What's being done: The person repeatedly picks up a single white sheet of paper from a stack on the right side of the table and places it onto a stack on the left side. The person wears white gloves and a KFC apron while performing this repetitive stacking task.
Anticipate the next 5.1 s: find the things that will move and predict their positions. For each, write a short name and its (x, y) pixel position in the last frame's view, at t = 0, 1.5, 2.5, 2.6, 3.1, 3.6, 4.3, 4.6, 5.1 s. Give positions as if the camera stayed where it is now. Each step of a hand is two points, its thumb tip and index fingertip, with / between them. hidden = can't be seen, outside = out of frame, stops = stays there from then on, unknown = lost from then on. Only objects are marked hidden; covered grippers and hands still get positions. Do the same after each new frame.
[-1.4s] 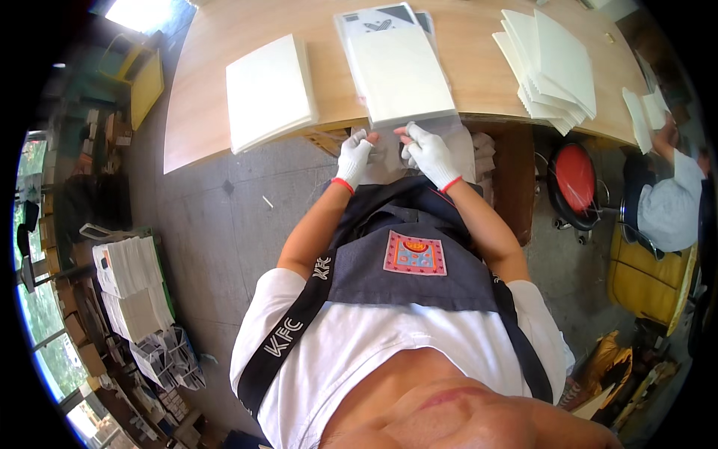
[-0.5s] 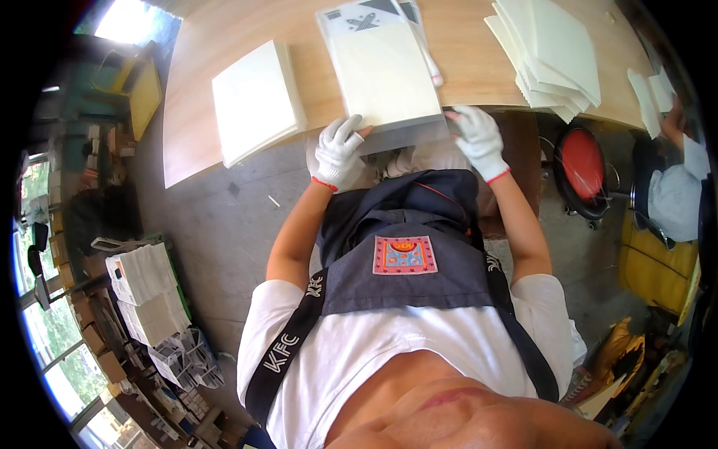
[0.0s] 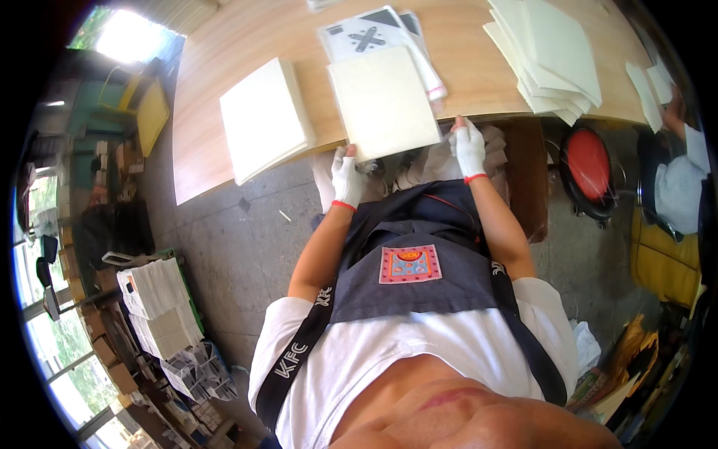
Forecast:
white paper in clear plastic sleeve: (384, 101) (260, 119) stops
white paper sheets: (564, 47) (565, 55) (435, 148) (441, 133) (439, 126) (421, 127) (387, 80) (384, 91) (383, 92)
printed clear plastic sleeve: (370, 45) (381, 59) (377, 61) (378, 60) (376, 59) (385, 75) (387, 82) (385, 93) (383, 94)
left hand: (354, 144)/(353, 151) (376, 108)/(374, 96) (352, 100)/(355, 96) (355, 98)/(360, 96) (365, 110)/(374, 95) (420, 144)/(420, 134) (375, 151)/(378, 151) (365, 160)/(369, 159) (364, 162)/(366, 157)
right hand: (460, 119)/(453, 131) (554, 88)/(556, 79) (501, 147)/(492, 139) (488, 156)/(481, 148) (477, 157)/(472, 151) (457, 163)/(450, 158) (386, 155)/(390, 147) (477, 118)/(477, 116) (442, 137)/(444, 124)

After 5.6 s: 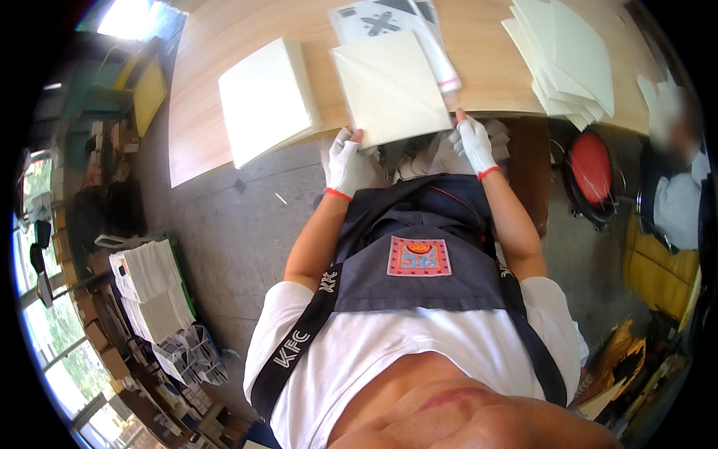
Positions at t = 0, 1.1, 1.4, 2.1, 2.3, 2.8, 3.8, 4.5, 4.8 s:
white paper sheets: (392, 88) (264, 98) stops
printed clear plastic sleeve: (392, 88) (264, 98) stops
white paper sheets: (581, 54) (583, 54) (583, 61) (556, 73) (462, 129) (445, 117) (441, 128) (416, 121) (411, 75)
printed clear plastic sleeve: (384, 27) (384, 27) (384, 27) (396, 46) (387, 46) (401, 38) (391, 47) (387, 55) (408, 68)
left hand: (357, 130)/(360, 130) (303, 124)/(295, 108) (381, 113)/(383, 95) (367, 90)/(375, 75) (360, 88)/(368, 75) (357, 84)/(376, 74) (396, 110)/(363, 95) (412, 140)/(416, 130) (420, 148)/(427, 143)
right hand: (459, 117)/(454, 127) (561, 68)/(564, 56) (565, 92)/(568, 83) (582, 123)/(582, 115) (525, 141)/(515, 131) (487, 152)/(483, 140) (489, 164)/(478, 154) (454, 163)/(451, 157) (447, 123)/(436, 117)

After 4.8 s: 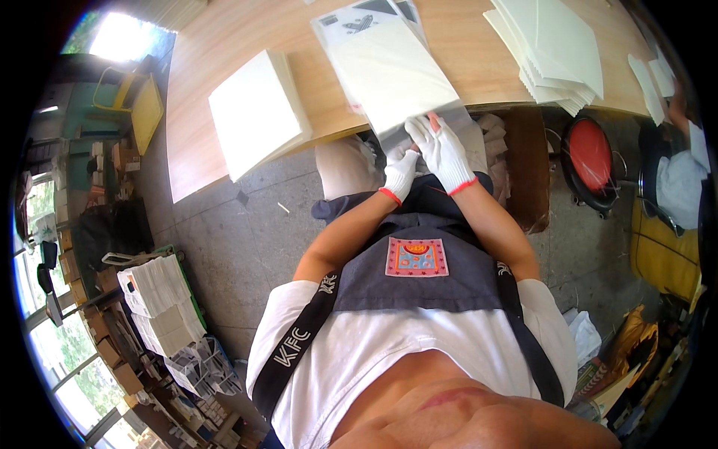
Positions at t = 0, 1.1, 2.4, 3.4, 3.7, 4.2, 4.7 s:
white paper sheets: (397, 76) (390, 79) (250, 111) stops
printed clear plastic sleeve: (393, 70) (390, 78) (249, 112) (255, 112) stops
left hand: (413, 147)/(420, 142) (358, 149)/(359, 141) (235, 169)/(228, 157) (201, 153)/(192, 143) (275, 144)/(273, 124) (371, 100)/(369, 87) (361, 93)/(365, 76)
right hand: (437, 120)/(425, 116) (516, 159)/(519, 154) (290, 121)/(310, 127) (537, 69)/(526, 67) (595, 91)/(586, 93) (590, 100)/(587, 96) (596, 94)/(593, 90)

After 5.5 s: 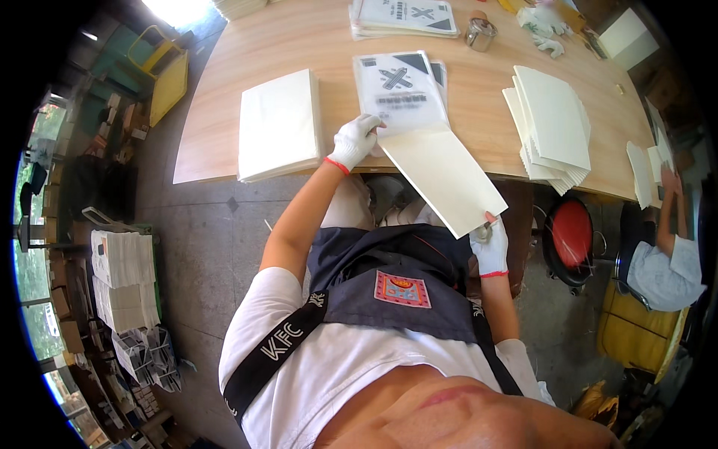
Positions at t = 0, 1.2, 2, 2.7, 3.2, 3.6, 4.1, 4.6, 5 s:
white paper sheets: (442, 177) (411, 124) (407, 130) (397, 140) (285, 109) (278, 124) stops
printed clear plastic sleeve: (401, 95) (408, 119) (407, 127) (397, 140) (285, 109) (278, 124) stops
white paper sheets: (556, 116) (556, 116) (556, 116) (556, 116) (556, 116) (556, 116) (559, 120) (557, 135) (441, 189)
printed clear plastic sleeve: hidden hidden hidden (395, 97) (395, 97) (395, 97) (395, 97) (409, 103) (410, 102)
left hand: (369, 133)/(378, 129) (402, 192)/(408, 190) (359, 186)/(361, 179) (359, 173)/(357, 178) (241, 155)/(249, 151) (227, 188)/(212, 173) (388, 150)/(392, 138) (371, 130)/(378, 122) (364, 134)/(371, 129)
right hand: (487, 213)/(484, 200) (431, 186)/(421, 178) (490, 240)/(496, 234) (458, 169)/(451, 181) (342, 139)/(342, 145) (399, 142)/(394, 145) (561, 158)/(555, 160) (561, 179)/(565, 171) (488, 216)/(481, 208)

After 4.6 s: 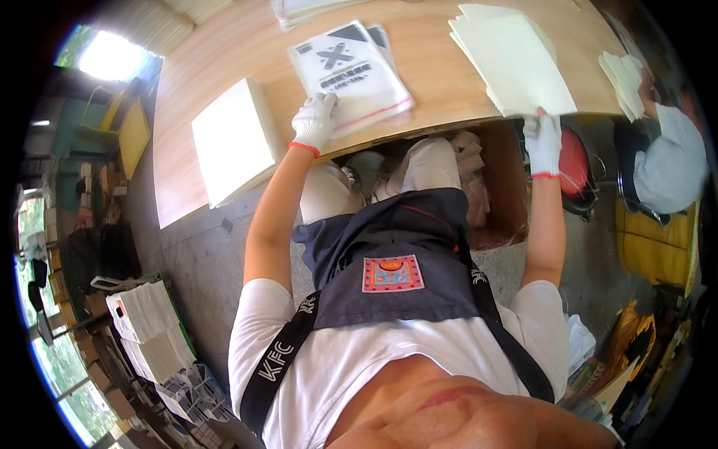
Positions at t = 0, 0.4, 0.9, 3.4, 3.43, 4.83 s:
white paper sheets: (521, 64) (413, 153) (405, 143) (347, 118) (348, 119) (231, 140)
printed clear plastic sleeve: (349, 77) (348, 77) (343, 72) (345, 119) (346, 119) (231, 140)
left hand: (327, 115)/(332, 104) (320, 121)/(326, 114) (326, 126)/(328, 111) (321, 164)/(324, 168) (321, 163)/(324, 166) (333, 159)/(336, 148)
right hand: (538, 109)/(541, 100) (471, 166)/(463, 159) (449, 173)/(446, 162) (419, 131)/(418, 142) (418, 132)/(416, 143) (523, 94)/(519, 97)

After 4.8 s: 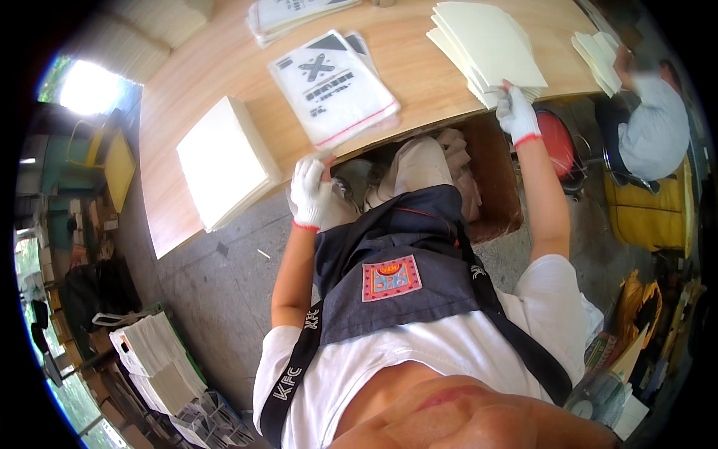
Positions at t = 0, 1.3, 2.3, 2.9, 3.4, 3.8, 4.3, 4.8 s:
white paper sheets: (494, 45) (396, 139) (338, 109) (338, 122) (333, 128) (321, 136) (225, 156) (218, 162)
printed clear plastic sleeve: (332, 89) (331, 89) (335, 113) (337, 127) (332, 129) (318, 137) (223, 156) (218, 162)
left hand: (326, 170)/(328, 159) (335, 133)/(308, 121) (340, 177)/(344, 178) (323, 193)/(321, 183) (320, 182)/(315, 187) (293, 183)/(289, 174) (216, 213)/(205, 197) (280, 183)/(279, 172)
right hand: (503, 85)/(500, 88) (439, 167)/(433, 158) (360, 173)/(357, 167) (457, 162)/(462, 158) (393, 142)/(402, 143) (384, 149)/(377, 144) (295, 139)/(297, 147) (496, 100)/(494, 103)

